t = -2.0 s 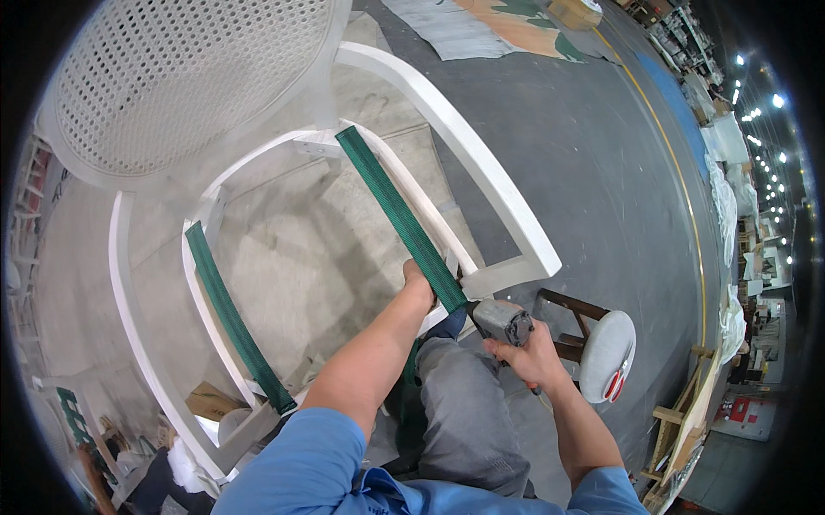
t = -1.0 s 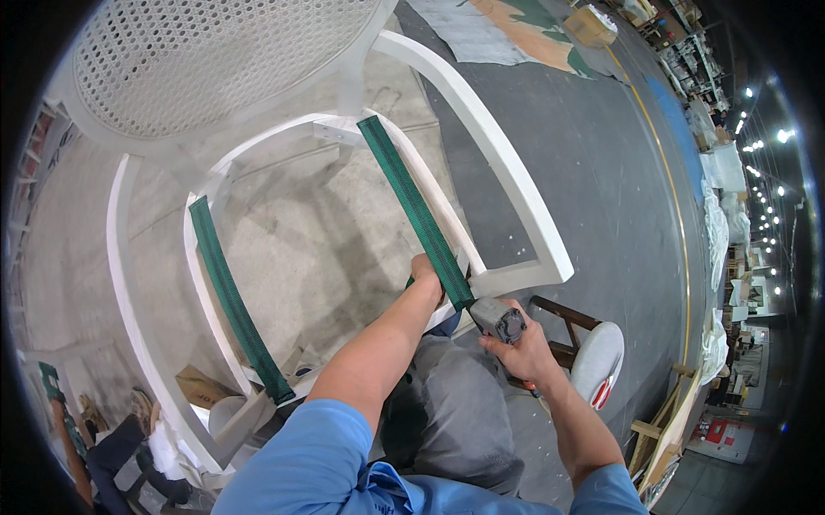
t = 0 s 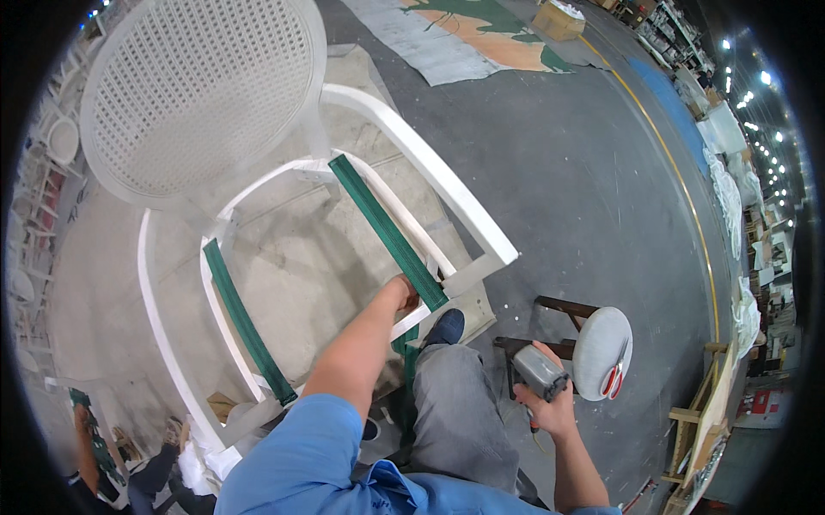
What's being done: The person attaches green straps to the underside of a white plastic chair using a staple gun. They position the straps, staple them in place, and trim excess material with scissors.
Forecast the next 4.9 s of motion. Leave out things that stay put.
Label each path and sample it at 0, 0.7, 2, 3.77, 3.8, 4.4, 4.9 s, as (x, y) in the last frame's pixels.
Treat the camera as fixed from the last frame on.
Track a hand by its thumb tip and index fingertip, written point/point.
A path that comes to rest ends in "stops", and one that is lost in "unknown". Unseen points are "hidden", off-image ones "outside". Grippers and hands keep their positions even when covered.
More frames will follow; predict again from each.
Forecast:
grey pneumatic staple gun: (538, 373) (548, 398) (480, 306) (612, 364) (614, 363) (606, 352) (606, 352)
long green webbing strap: (423, 291) (430, 304) (423, 308) (436, 313) (436, 312) (412, 330) (405, 340)
left hand: (429, 279)/(432, 287) (446, 316)/(440, 309) (423, 273)/(432, 277) (441, 316)/(430, 306) (442, 318)/(431, 308) (419, 326)/(409, 324) (408, 331)/(398, 328)
right hand: (516, 391)/(533, 348) (532, 411)/(552, 375) (464, 323)/(470, 294) (626, 346)/(617, 349) (632, 345)/(623, 347) (610, 354)/(610, 357) (605, 394)/(612, 387)

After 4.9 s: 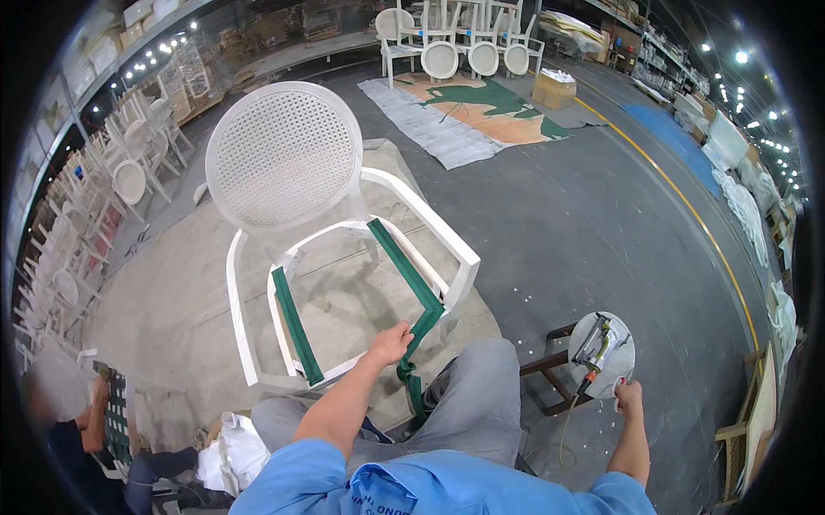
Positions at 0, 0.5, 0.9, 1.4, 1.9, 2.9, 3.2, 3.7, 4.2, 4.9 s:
red and white handled scissors: (621, 388) (532, 344) (469, 337) (459, 334) (466, 333) (510, 359) (620, 369) (615, 363) (607, 369) (607, 369)
long green webbing strap: (412, 342) (418, 344) (412, 349) (409, 350) (410, 351) (355, 358) (379, 382) (396, 374) (371, 368) (413, 325)
left hand: (414, 334)/(407, 334) (424, 302)/(418, 304) (410, 306)/(408, 300) (409, 311)/(410, 303) (407, 308)/(408, 300) (342, 331)/(348, 329) (371, 349)/(373, 352) (373, 349)/(369, 356) (365, 340)/(374, 327) (422, 404)/(420, 384)
right hand: (614, 388)/(622, 383) (529, 356)/(536, 330) (474, 345)/(477, 330) (468, 343)/(468, 329) (470, 345)/(468, 327) (497, 372)/(509, 346) (613, 370)/(628, 370) (612, 352)/(626, 343) (402, 382)/(399, 368) (408, 279)/(397, 273)

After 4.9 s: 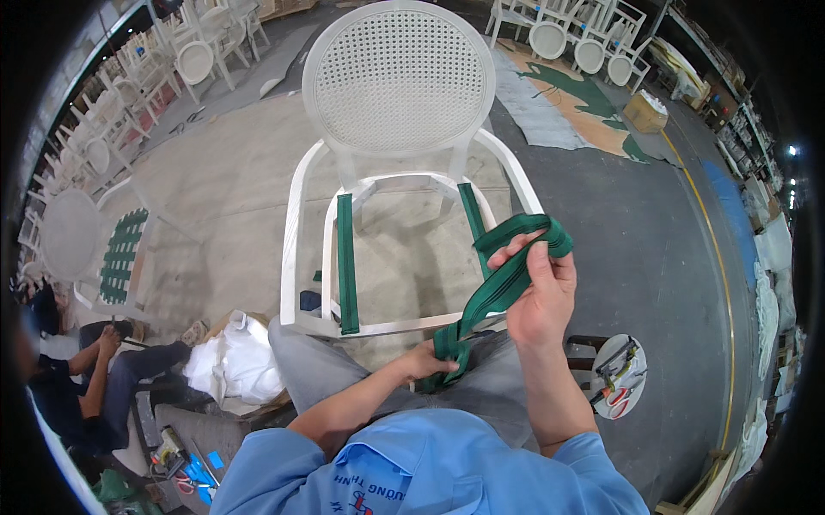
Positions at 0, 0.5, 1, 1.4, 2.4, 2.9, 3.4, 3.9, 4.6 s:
long green webbing strap: (496, 286) (554, 294) (449, 303) (457, 320) (433, 301) (423, 318) (424, 313) (417, 298) (416, 264)
left hand: (460, 364)/(460, 344) (401, 324)/(406, 331) (432, 371)/(437, 364) (438, 384)/(442, 375) (446, 332)/(456, 333) (418, 306)/(421, 303) (423, 303)/(425, 304) (418, 291)/(417, 285) (410, 230)/(408, 226)
right hand: (543, 244)/(534, 235) (730, 259)/(726, 243) (481, 278)/(486, 278) (462, 266)/(451, 274) (446, 284)/(432, 296) (426, 327)/(426, 330) (440, 305)/(440, 295) (433, 286)/(432, 278) (424, 227)/(425, 224)

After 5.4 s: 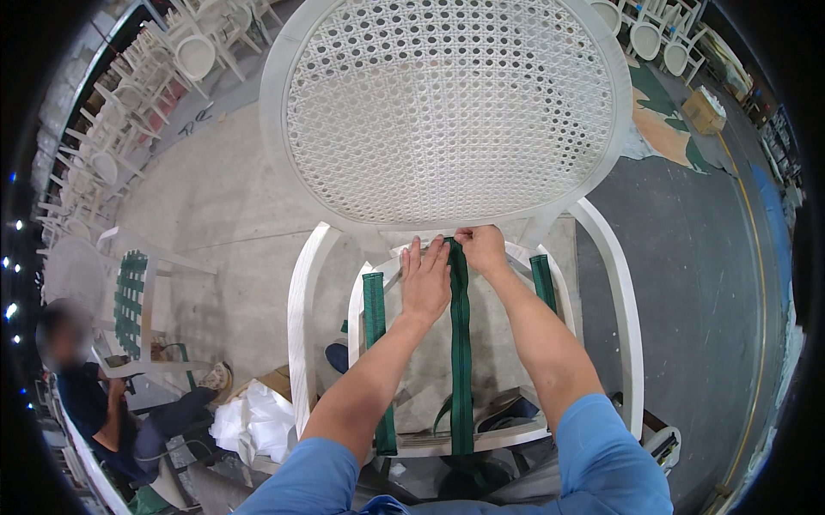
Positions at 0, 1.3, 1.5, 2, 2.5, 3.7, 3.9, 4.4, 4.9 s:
grey pneumatic staple gun: (663, 444) (663, 444) (663, 444) (663, 444) (663, 444) (679, 439) (624, 379) (503, 271) (491, 265)
long green webbing strap: (462, 348) (461, 346) (464, 348) (463, 350) (439, 349) (468, 348) stops
right hand: (458, 234)/(458, 231) (464, 256)/(460, 239) (467, 258)/(463, 238) (578, 471)/(578, 464) (655, 451)/(653, 460) (678, 439)/(679, 405) (624, 384)/(620, 345) (483, 256)/(496, 236) (469, 251)/(487, 228)

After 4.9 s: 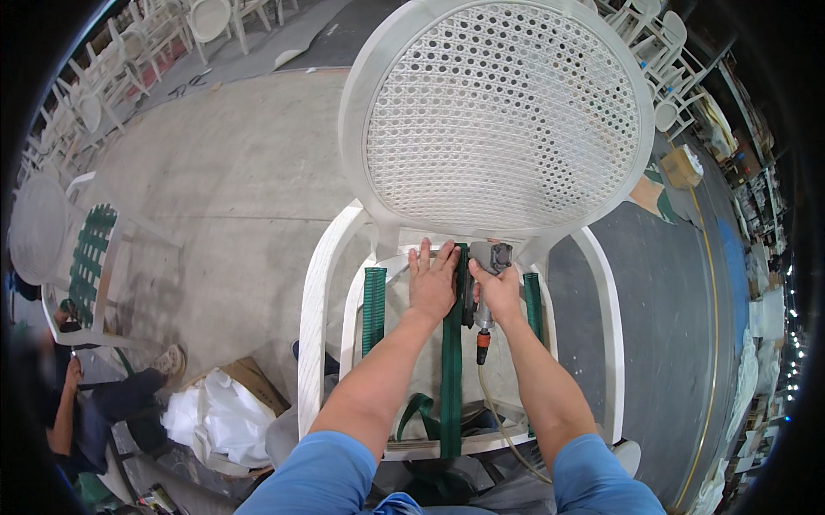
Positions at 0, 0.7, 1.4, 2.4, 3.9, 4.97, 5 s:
grey pneumatic staple gun: (485, 277) (482, 274) (479, 274) (473, 274) (683, 461) (610, 462) (612, 461)
long green webbing strap: (451, 354) (450, 355) (447, 353) (450, 352) (458, 359) (439, 373) (439, 374)
left hand: (453, 274)/(457, 246) (452, 275)/(457, 248) (454, 270)/(448, 270) (448, 279)/(451, 271) (462, 313)/(471, 318) (440, 427)/(447, 427) (440, 427)/(447, 427)
right hand: (470, 260)/(485, 242) (466, 262)/(483, 241) (466, 263)/(481, 240) (458, 263)/(471, 239) (697, 441)/(689, 429) (636, 448)/(627, 446) (634, 448)/(625, 445)

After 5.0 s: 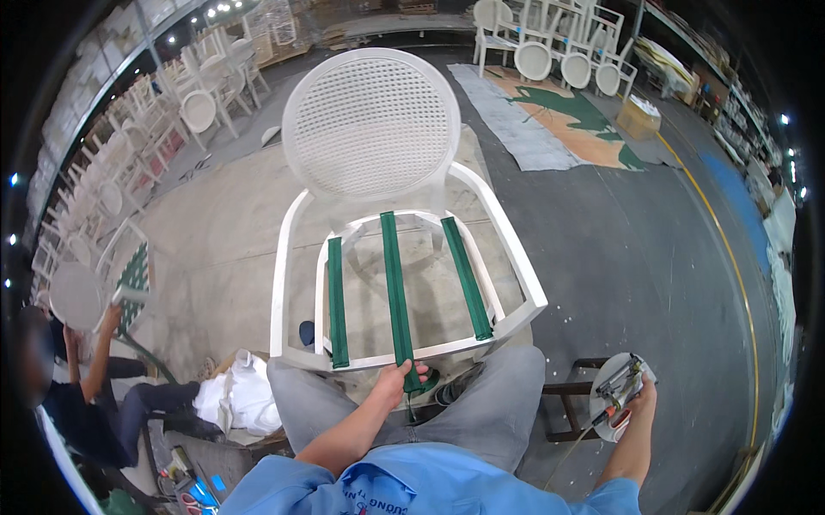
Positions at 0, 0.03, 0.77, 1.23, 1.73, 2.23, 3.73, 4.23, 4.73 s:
long green webbing strap: (397, 309) (398, 310) (424, 311) (405, 307) (401, 303) (409, 300) (403, 303) (403, 309) (395, 310)
left hand: (410, 357)/(419, 360) (410, 357)/(419, 360) (435, 378)/(443, 388) (428, 396)/(425, 403) (412, 361)/(391, 353) (423, 363)/(398, 361) (413, 367)/(397, 361) stops
right hand: (645, 365)/(636, 367) (643, 365)/(634, 367) (443, 358)/(446, 363) (411, 374)/(422, 379) (418, 388)/(426, 388) (418, 371)/(422, 368) (421, 359)/(414, 361) (424, 367)/(417, 371) (423, 371)/(417, 376)

